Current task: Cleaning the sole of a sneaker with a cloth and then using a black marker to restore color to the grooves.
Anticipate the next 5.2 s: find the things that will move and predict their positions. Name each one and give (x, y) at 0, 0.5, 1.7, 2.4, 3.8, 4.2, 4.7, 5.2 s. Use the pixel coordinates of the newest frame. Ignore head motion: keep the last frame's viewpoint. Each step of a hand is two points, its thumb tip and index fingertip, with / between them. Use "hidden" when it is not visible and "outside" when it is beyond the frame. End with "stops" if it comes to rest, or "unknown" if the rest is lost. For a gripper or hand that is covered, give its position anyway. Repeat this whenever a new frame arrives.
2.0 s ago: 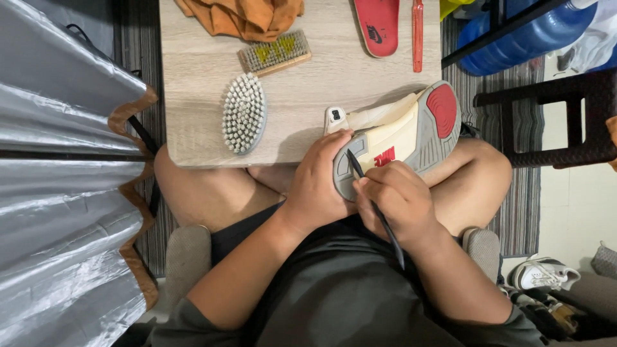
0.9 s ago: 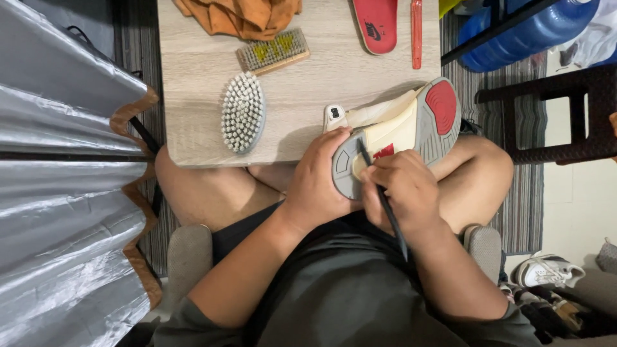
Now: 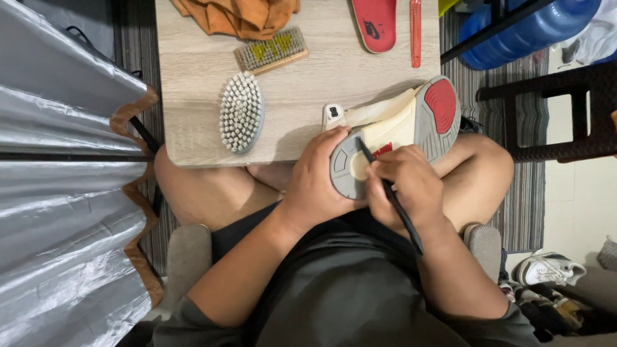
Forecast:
cream sneaker with grey and red sole: (395, 133) (395, 135) (376, 133) (395, 131) (399, 134) stops
black pen-like tool: (390, 194) (402, 203) (421, 168) (403, 190) (381, 205) (389, 199) (388, 204) (371, 211)
left hand: (377, 192)/(343, 131) (380, 199)/(345, 136) (382, 201)/(345, 137) (381, 202)/(344, 134) (373, 189)/(345, 134) (379, 194)/(346, 135) (379, 197)/(346, 137) (362, 181)/(344, 134)
right hand: (367, 169)/(372, 168) (372, 182)/(378, 176) (378, 156)/(385, 163) (371, 168)/(378, 162) (358, 181)/(360, 182) (367, 171)/(372, 170) (369, 170)/(374, 175) (350, 181)/(355, 186)

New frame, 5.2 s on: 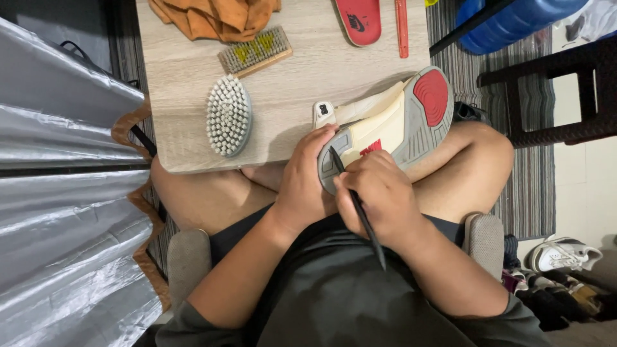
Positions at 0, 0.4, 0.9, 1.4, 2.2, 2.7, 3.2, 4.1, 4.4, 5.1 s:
cream sneaker with grey and red sole: (386, 129) (385, 129) (385, 128) (386, 130) (385, 129) (385, 126) (384, 128) (382, 134) (380, 134) (375, 122)
black pen-like tool: (359, 207) (364, 205) (380, 195) (391, 198) (385, 200) (394, 187) (370, 199) (420, 159) (416, 170) (411, 141)
left hand: (353, 177)/(330, 131) (356, 179)/(331, 133) (367, 193)/(331, 132) (368, 190)/(331, 133) (370, 196)/(332, 134) (371, 199)/(331, 132) (368, 190)/(332, 132) (371, 196)/(329, 130) stops
right hand: (336, 179)/(341, 183) (340, 175)/(344, 177) (353, 165)/(362, 165) (357, 175)/(363, 175) (355, 181)/(363, 177) (362, 162)/(369, 161) (350, 169)/(359, 174) (407, 163)/(412, 112) (409, 164)/(404, 150) (375, 149)/(371, 137)

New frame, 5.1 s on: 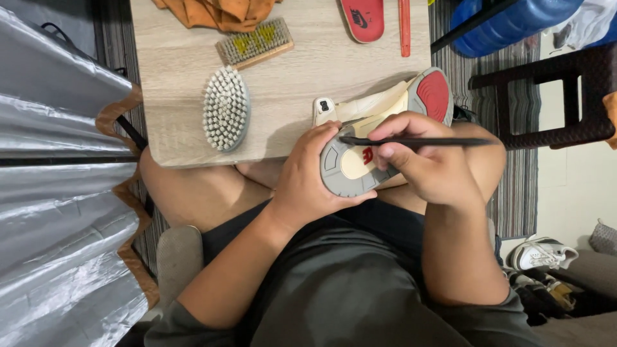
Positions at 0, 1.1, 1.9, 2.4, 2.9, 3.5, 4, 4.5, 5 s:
cream sneaker with grey and red sole: (380, 120) (362, 118) (369, 116) (366, 116) (374, 122) (374, 115) (365, 117) stops
black pen-like tool: (416, 142) (408, 114) (419, 124) (421, 127) (447, 119) (417, 134) (414, 125) stops
right hand: (379, 149)/(375, 136) (361, 133)/(356, 133) (369, 126)/(366, 130) (367, 126)/(367, 127) (397, 123)/(390, 126) (364, 132)/(363, 134) (361, 128)/(362, 132) (361, 133)/(361, 141) (365, 131)/(362, 139)

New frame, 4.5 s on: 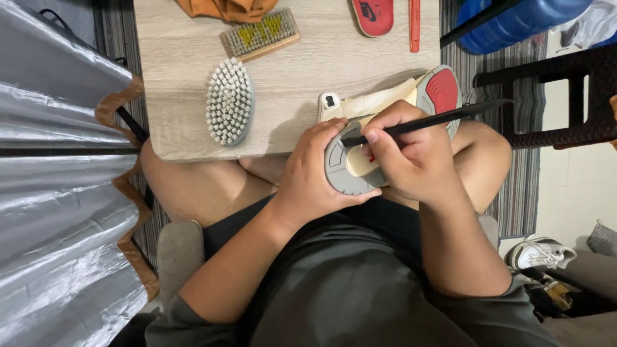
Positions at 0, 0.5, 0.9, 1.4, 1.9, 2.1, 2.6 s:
black pen-like tool: (426, 121) (428, 123) (426, 122) (435, 126) (427, 155) (431, 142) (438, 116)
right hand: (369, 130)/(368, 138) (373, 128)/(370, 136) (366, 129)/(365, 140) (374, 124)/(376, 131) (374, 134)/(374, 140) (377, 127)/(375, 131) (382, 113)/(379, 122)

